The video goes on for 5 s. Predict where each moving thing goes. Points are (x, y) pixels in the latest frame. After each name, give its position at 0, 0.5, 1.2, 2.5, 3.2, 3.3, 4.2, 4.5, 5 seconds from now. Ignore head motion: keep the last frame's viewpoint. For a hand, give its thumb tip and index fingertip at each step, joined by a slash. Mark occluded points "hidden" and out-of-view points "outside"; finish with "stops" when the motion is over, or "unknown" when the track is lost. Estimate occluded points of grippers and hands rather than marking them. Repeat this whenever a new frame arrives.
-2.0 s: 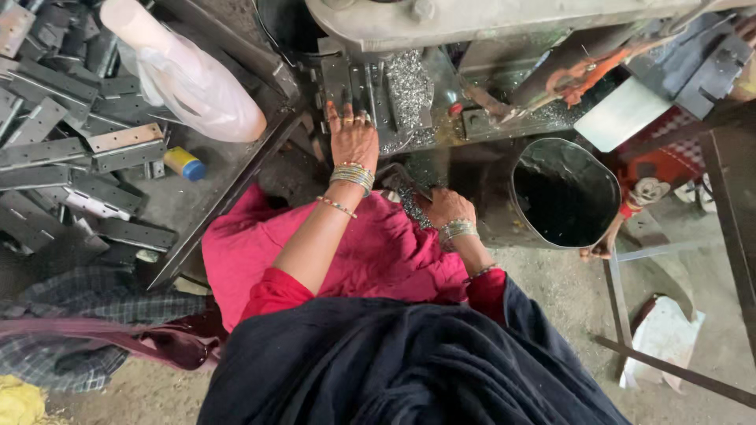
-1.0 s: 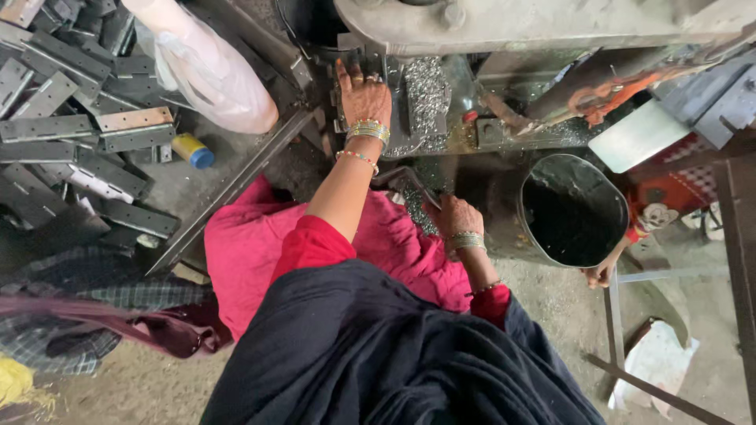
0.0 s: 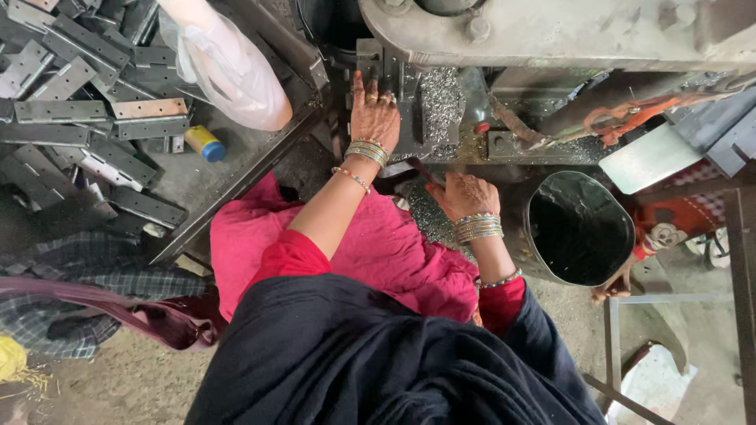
bent metal lever handle: (425, 175) (423, 189) (422, 182) (419, 178) (427, 165) (429, 168) (424, 173) (432, 202) (433, 209)
dark steel hinge: (385, 83) (381, 78) (380, 79) (118, 140) hidden hidden hidden hidden hidden
dark steel hinge: hidden hidden hidden hidden (163, 161) (147, 173) (389, 131) (394, 115) (391, 105)
left hand: (394, 114)/(386, 105) (390, 114)/(389, 93) (391, 109)/(387, 96) (179, 164)/(147, 132) (165, 182)/(151, 177) (147, 191)/(130, 182) (404, 165)/(399, 135) (402, 152)/(399, 133) (400, 138)/(393, 120)
right hand: (429, 191)/(453, 193) (425, 202)/(446, 202) (432, 197)/(451, 198) (438, 162)/(457, 165) (442, 160)/(457, 164) (442, 160)/(457, 165) (433, 175)/(453, 179) (441, 222)/(455, 224) (435, 215)/(453, 218)

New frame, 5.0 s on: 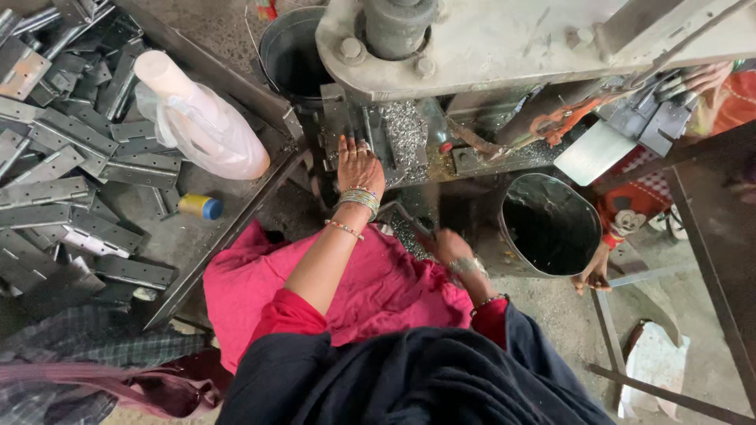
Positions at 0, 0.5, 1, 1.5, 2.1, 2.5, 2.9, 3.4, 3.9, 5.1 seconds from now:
bent metal lever handle: (413, 224) (414, 226) (412, 215) (411, 222) (417, 201) (418, 198) (413, 199) (404, 200) (407, 209) (407, 216)
dark steel hinge: (360, 130) (360, 126) (357, 106) (351, 102) (379, 177) (370, 127) (368, 136) (361, 148) (359, 142) (352, 130)
left hand: (372, 160)/(364, 144) (372, 149)/(368, 134) (364, 124)/(358, 120) (366, 122)/(363, 106) (378, 186)/(381, 171) (389, 154)/(382, 144) (387, 173)/(377, 149) (374, 172)/(368, 149) (370, 174)/(367, 151) (368, 155)/(363, 148)
right hand: (416, 229)/(434, 231) (415, 232)/(434, 233) (413, 235)/(432, 232) (414, 233)/(430, 235) (436, 161)/(442, 163) (438, 160)/(442, 169) (428, 167)/(435, 171) (419, 193)/(432, 194) (417, 227)/(433, 231) (408, 225)/(429, 228)

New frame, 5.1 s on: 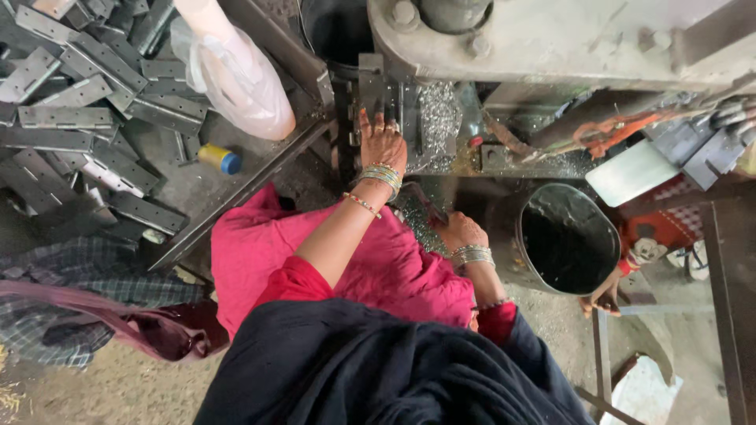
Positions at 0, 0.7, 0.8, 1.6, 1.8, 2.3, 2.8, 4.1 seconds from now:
bent metal lever handle: (430, 207) (425, 206) (427, 210) (423, 194) (424, 204) (418, 192) (423, 179) (425, 179)
dark steel hinge: (387, 111) (390, 91) (391, 91) (385, 87) (385, 83) (355, 163) (152, 81) hidden
left hand: (400, 139)/(396, 130) (400, 108)/(393, 107) (399, 108)/(392, 109) (395, 108)/(390, 103) (394, 107)/(390, 106) (351, 171)/(348, 152) (186, 122)/(164, 80) (326, 170)/(332, 152)
right hand: (430, 216)/(450, 222) (431, 218)/(450, 221) (427, 228)/(447, 233) (431, 205)/(451, 210) (430, 215)/(448, 220) (437, 195)/(451, 192) (446, 165)/(454, 167) (448, 170)/(456, 176)

